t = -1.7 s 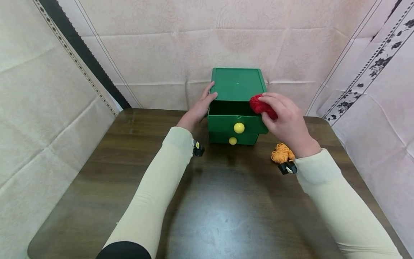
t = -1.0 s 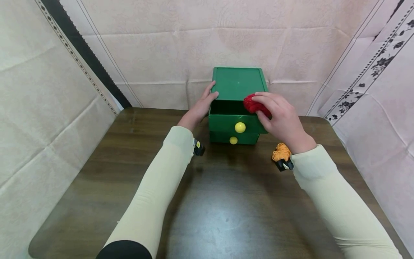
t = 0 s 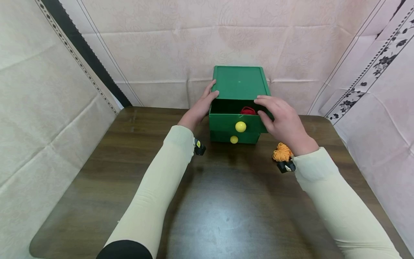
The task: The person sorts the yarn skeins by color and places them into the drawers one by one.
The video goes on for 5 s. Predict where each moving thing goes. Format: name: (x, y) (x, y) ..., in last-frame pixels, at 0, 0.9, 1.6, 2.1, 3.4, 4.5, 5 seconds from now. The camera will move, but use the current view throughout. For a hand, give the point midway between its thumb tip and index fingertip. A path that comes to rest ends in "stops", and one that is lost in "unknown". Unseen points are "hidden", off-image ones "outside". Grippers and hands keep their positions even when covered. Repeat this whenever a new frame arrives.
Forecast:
right hand: (256, 108) (278, 109) (287, 112) (292, 117) (302, 129) (307, 140) (308, 143)

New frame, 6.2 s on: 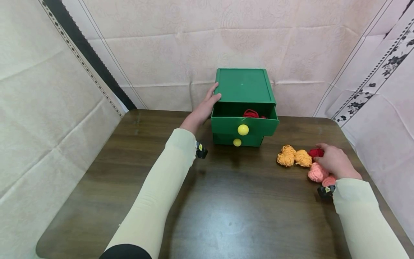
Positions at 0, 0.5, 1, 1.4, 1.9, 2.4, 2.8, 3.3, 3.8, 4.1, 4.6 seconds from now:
red yarn skein: (316, 153) (316, 153) (318, 148) (317, 142) (315, 136) (312, 131) (309, 126) (307, 122) (303, 118) (302, 115) (299, 111)
right hand: (315, 152) (315, 154) (317, 147) (315, 142) (311, 136) (309, 130) (306, 124) (303, 120) (300, 115) (298, 111) (296, 108)

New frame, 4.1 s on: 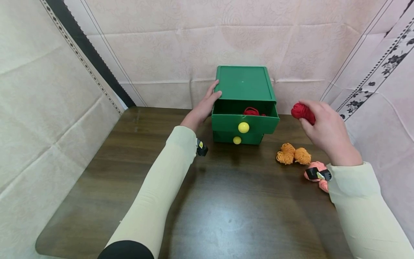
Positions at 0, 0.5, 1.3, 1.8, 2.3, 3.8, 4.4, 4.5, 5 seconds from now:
red yarn skein: (303, 113) (300, 110) (288, 106) (281, 103) (273, 102) (246, 102) (236, 103) (234, 104) (230, 105)
right hand: (299, 109) (296, 107) (285, 102) (276, 100) (269, 99) (242, 101) (233, 102) (232, 102) (227, 103)

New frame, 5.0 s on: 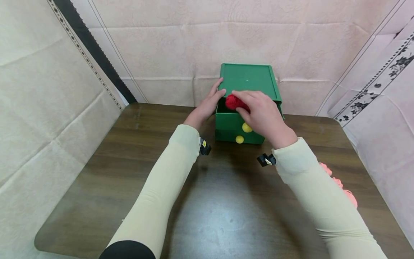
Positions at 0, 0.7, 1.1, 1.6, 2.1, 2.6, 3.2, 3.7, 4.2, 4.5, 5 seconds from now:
green drawer with yellow knob: (243, 119) (243, 119) (243, 119) (243, 119) (243, 119) (243, 119) (250, 117) (250, 115) (250, 112) stops
right hand: (233, 102) (237, 105) (245, 109) (247, 117) (246, 124) (244, 126) (244, 127) (244, 124) (244, 120) (244, 118) (244, 115)

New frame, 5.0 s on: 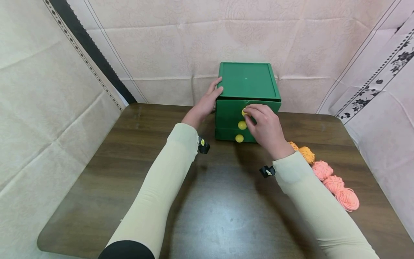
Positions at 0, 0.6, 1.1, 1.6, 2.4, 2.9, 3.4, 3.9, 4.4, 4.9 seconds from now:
right hand: (242, 114) (242, 112) (242, 111) (243, 110) (243, 111) (247, 112) (247, 118) (244, 121) (242, 122) (240, 123)

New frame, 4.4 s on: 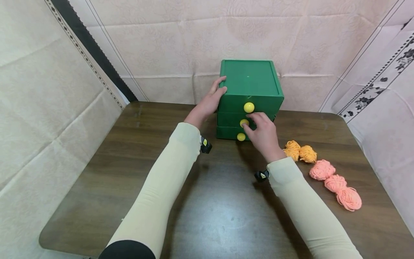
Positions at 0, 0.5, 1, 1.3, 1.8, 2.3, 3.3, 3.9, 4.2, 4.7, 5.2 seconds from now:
green drawer with yellow knob: (246, 120) (246, 120) (246, 120) (245, 120) (245, 122) (245, 123) (246, 126) (246, 128) stops
right hand: (243, 120) (241, 122) (240, 124) (240, 124) (240, 125) (240, 128) (240, 133) (239, 136) (240, 137) stops

